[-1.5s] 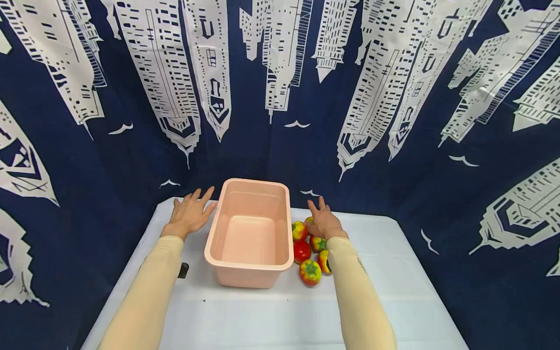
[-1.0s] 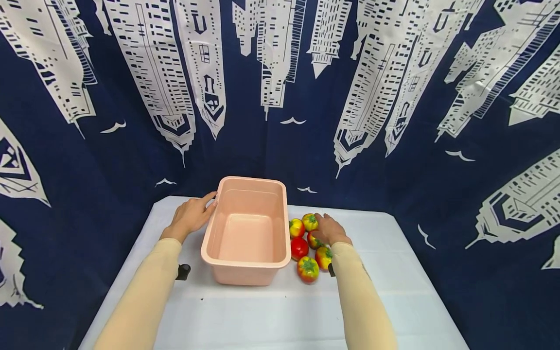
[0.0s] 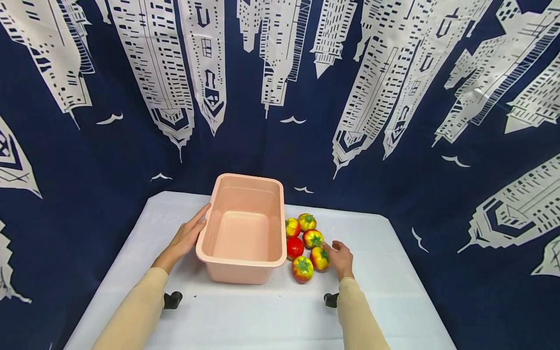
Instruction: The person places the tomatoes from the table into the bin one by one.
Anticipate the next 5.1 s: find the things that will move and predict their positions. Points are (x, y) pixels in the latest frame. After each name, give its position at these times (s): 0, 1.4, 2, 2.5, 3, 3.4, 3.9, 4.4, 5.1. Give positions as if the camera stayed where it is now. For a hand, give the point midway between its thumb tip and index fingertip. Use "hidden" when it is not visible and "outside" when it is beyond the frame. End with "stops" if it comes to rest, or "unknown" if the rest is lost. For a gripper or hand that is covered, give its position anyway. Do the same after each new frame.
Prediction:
red-yellow tomato: (320, 258) (321, 258) (321, 232) (314, 212) (304, 203) (290, 198) (278, 194) (276, 194) (266, 193)
right hand: (335, 243) (330, 255) (330, 229) (323, 210) (312, 200) (297, 195) (284, 190) (280, 189) (265, 188)

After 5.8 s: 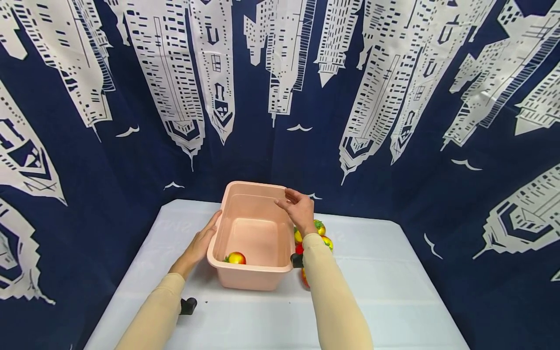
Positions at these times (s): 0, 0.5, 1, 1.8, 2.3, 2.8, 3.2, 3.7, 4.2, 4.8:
red-yellow tomato: (299, 250) (299, 250) (299, 250) (306, 254) (306, 252) (306, 252) (305, 249) (308, 239) (307, 222) (302, 209)
right hand: (286, 195) (293, 201) (305, 217) (314, 244) (315, 249) (315, 251) (314, 248) (317, 238) (316, 222) (312, 208)

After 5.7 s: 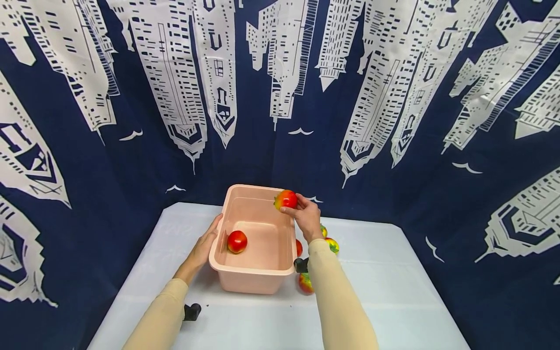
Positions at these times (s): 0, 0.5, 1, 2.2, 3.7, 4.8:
red-yellow tomato: (285, 201) (273, 198) (266, 200) (257, 230) stops
right hand: (295, 200) (282, 198) (273, 199) (284, 198) (341, 238) (336, 247)

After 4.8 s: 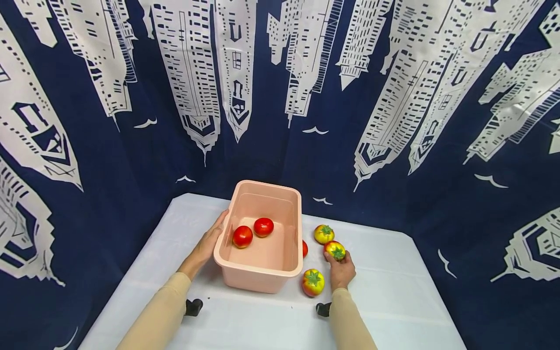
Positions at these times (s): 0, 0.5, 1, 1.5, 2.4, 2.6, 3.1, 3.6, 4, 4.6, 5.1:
red-yellow tomato: (334, 252) (336, 252) (343, 246) (344, 231) (327, 201) (319, 197) (306, 190) (292, 191) (291, 194) (278, 220) (278, 220)
right hand: (343, 251) (346, 252) (352, 246) (353, 231) (336, 201) (328, 196) (315, 190) (303, 191) (304, 194) (314, 195) (327, 196)

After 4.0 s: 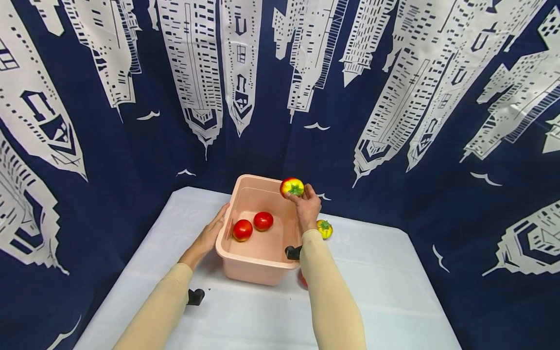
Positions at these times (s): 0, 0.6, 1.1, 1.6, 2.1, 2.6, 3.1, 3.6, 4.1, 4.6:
red-yellow tomato: (292, 189) (279, 216) stops
red-yellow tomato: (303, 279) (303, 279) (303, 279) (303, 279) (303, 279) (314, 277) (314, 277) (318, 259) (322, 229) (321, 210)
right hand: (304, 188) (314, 190) (327, 191) (337, 221) (327, 252) (318, 268) (319, 271) (324, 252) (328, 223) (325, 204)

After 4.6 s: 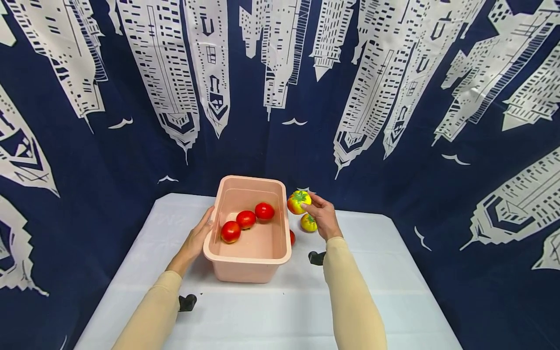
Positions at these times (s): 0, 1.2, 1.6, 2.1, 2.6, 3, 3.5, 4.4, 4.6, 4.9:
red-yellow tomato: (299, 202) (260, 199) (253, 253) stops
red-yellow tomato: (292, 237) (292, 237) (292, 237) (292, 237) (292, 237) (292, 237) (293, 237) (295, 230) (297, 225) (300, 216)
right hand: (309, 198) (277, 190) (276, 191) (302, 187) (309, 218) (301, 233) (298, 238) (302, 232) (306, 226) (310, 216)

